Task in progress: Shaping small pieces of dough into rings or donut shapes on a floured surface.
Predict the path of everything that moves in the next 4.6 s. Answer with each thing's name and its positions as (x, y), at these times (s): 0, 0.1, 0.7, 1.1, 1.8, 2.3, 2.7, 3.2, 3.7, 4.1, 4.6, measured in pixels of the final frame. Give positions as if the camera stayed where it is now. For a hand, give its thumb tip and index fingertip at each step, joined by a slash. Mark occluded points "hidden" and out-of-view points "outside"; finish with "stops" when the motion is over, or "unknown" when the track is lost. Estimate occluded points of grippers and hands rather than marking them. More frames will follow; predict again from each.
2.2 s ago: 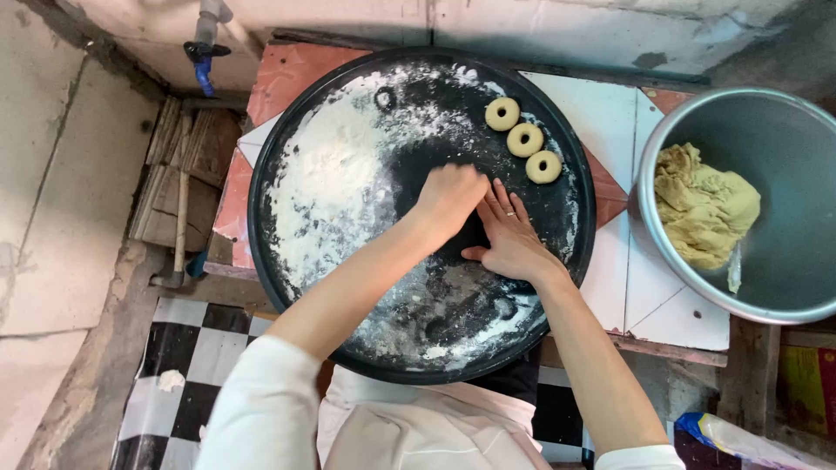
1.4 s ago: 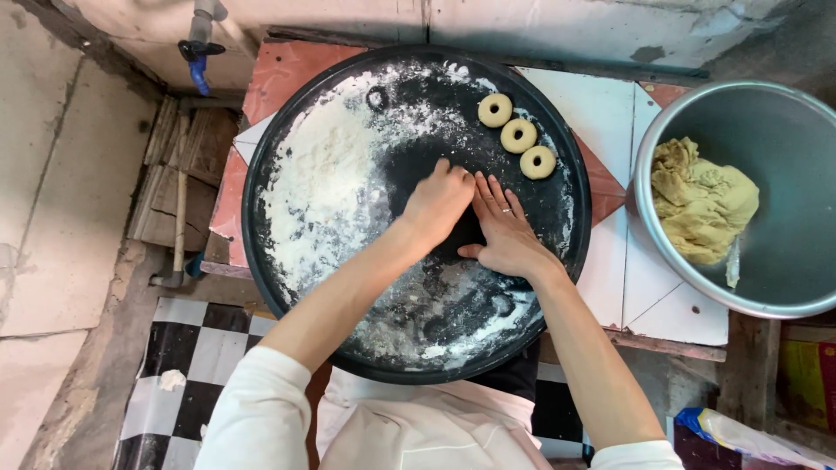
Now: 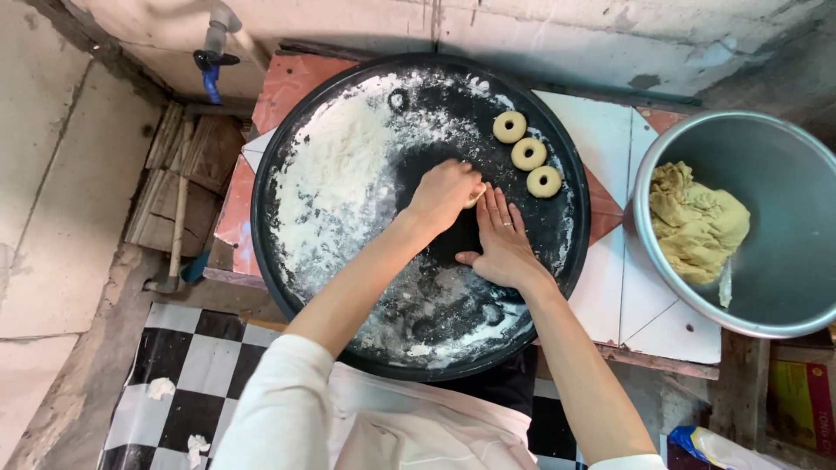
small piece of pale yellow dough: (474, 193) (476, 193) (463, 195) (454, 196) (453, 202) (453, 205) (460, 201) (454, 205) (448, 210) hidden hidden
left hand: (471, 197)/(471, 189) (467, 208)/(473, 193) (470, 177)/(474, 181) (462, 214)/(455, 206) (472, 191)/(470, 192) (449, 192)/(447, 171) (456, 206)/(450, 207) (460, 180)/(464, 175) (444, 224)/(440, 226) (466, 193)/(472, 193) (452, 212)/(448, 210)

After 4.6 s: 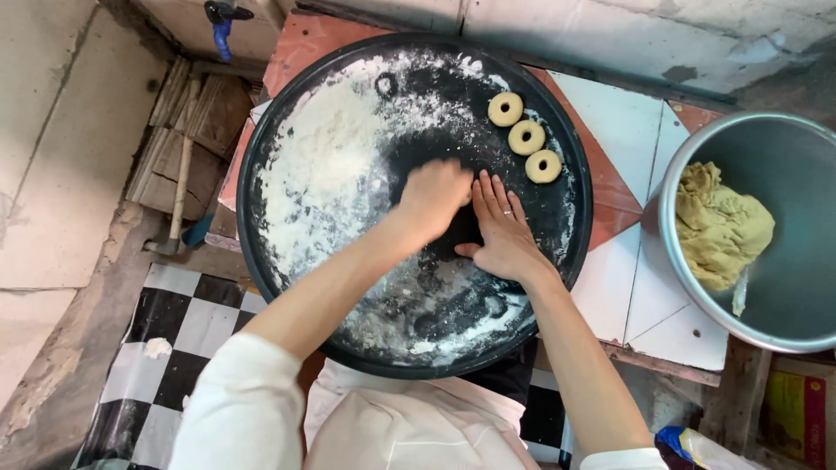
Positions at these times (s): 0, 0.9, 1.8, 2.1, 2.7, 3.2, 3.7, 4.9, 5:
small piece of pale yellow dough: hidden hidden (467, 208) (471, 190) (471, 190) (472, 187) (472, 184) stops
left hand: (458, 196)/(455, 193) (466, 194)/(465, 184) (459, 186)/(473, 173) (455, 186)/(459, 186) (468, 198)/(459, 187) (458, 195)/(466, 189) (473, 186)/(466, 178) (465, 182)/(468, 178) (472, 188)/(477, 178)

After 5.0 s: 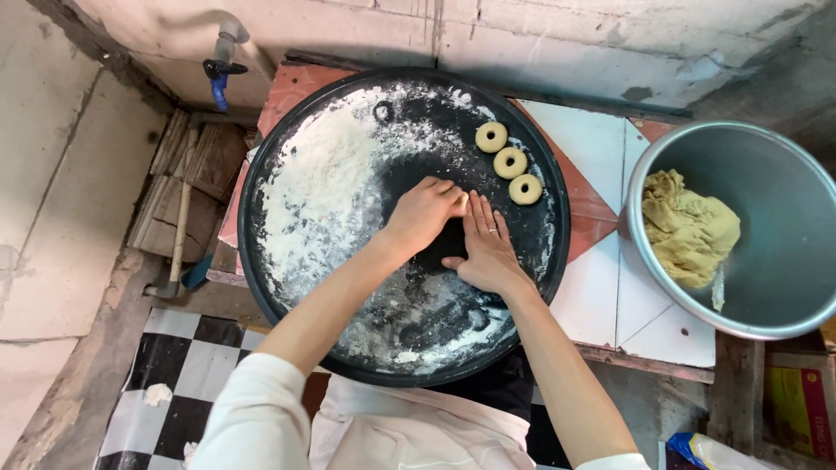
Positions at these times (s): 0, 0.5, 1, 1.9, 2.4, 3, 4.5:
small piece of pale yellow dough: (462, 201) (459, 201) (455, 201) (439, 209) (444, 217) hidden (445, 212)
left hand: (460, 208)/(464, 199) (456, 206)/(456, 215) (452, 219)/(455, 213) (425, 224)/(434, 212) (436, 210)/(440, 194) (437, 216)/(440, 214) (439, 228)/(442, 211)

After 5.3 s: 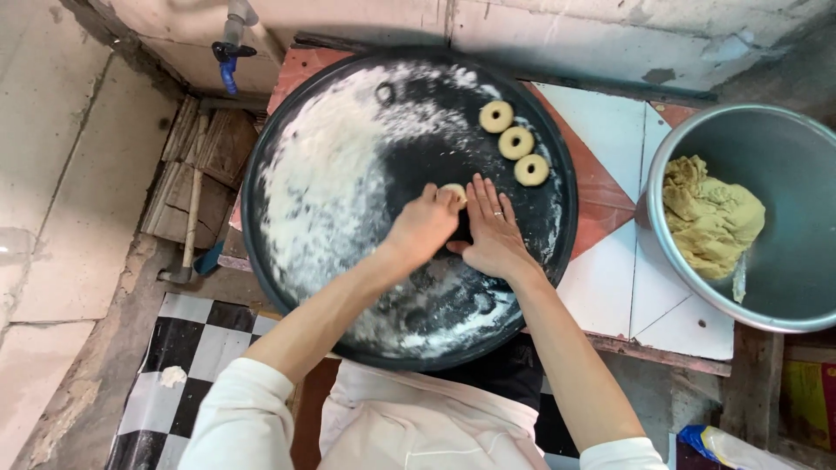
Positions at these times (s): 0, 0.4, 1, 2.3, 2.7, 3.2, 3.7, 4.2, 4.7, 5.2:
small piece of pale yellow dough: (453, 195) (453, 196) (453, 198) (462, 191) (465, 189) (469, 186) (451, 208) (458, 201) (464, 207) (453, 207)
left hand: (448, 209)/(450, 202) (463, 180)/(471, 177) (436, 215)/(445, 212) (455, 186)/(462, 186) (452, 201)/(455, 199) (471, 197)/(467, 185) (450, 208)/(454, 169) (444, 222)/(458, 202) (463, 194)/(464, 182) (455, 211)/(445, 205)

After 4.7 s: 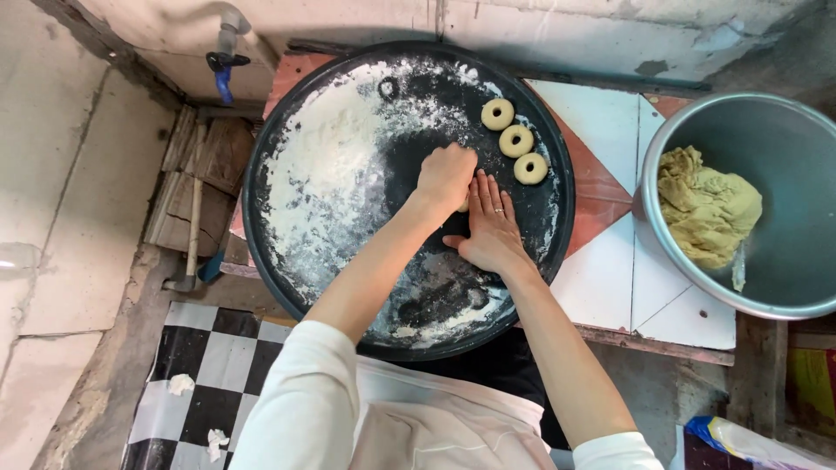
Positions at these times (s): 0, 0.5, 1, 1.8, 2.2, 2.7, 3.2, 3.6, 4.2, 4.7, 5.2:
small piece of pale yellow dough: (464, 204) (452, 203) (425, 207) (455, 213) (470, 216) (427, 231) (445, 263) (432, 244) (413, 215) (397, 190) (424, 213)
left hand: (462, 191)/(462, 179) (454, 207)/(443, 202) (434, 180)/(446, 179) (431, 186)/(462, 177) (464, 213)/(453, 173) (402, 189)/(440, 221) (454, 222)/(463, 237) (404, 225)/(420, 275) (370, 178)/(421, 174) (420, 176)/(415, 161) (398, 163)/(419, 210)
right hand: (440, 242)/(473, 183) (438, 251)/(472, 191) (463, 237)/(470, 199) (522, 157)/(481, 209) (472, 206)/(497, 167) (541, 198)/(508, 186) (519, 240)/(504, 229) (492, 263)/(475, 260) (503, 160)/(455, 200) (477, 161)/(426, 150) (462, 210)/(444, 183)

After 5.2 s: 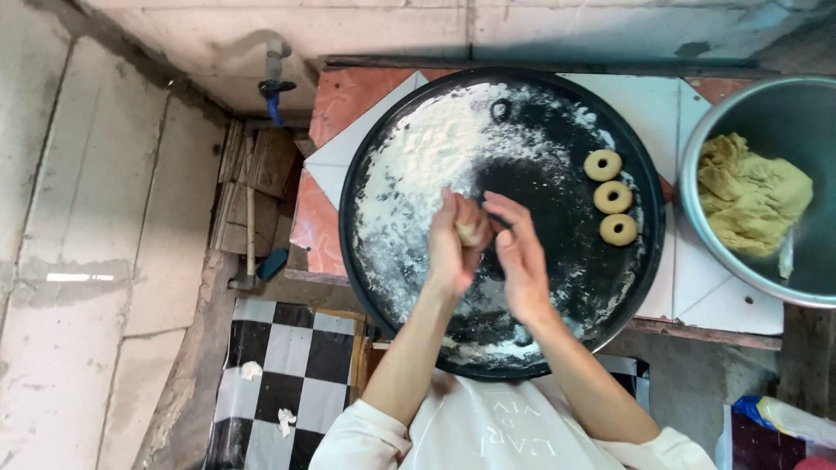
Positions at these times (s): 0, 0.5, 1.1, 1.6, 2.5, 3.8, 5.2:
small piece of pale yellow dough: (466, 231) (558, 241) hidden hidden hidden hidden hidden
left hand: (440, 187)/(462, 228) (469, 217)/(487, 199) (363, 172)/(344, 164) (354, 177)/(350, 159) stops
right hand: (502, 232)/(484, 204) (570, 196)/(557, 229) (438, 220)/(436, 186) (421, 213)/(428, 177) (461, 226)/(470, 181) (416, 209)/(422, 173) (429, 213)/(437, 173)

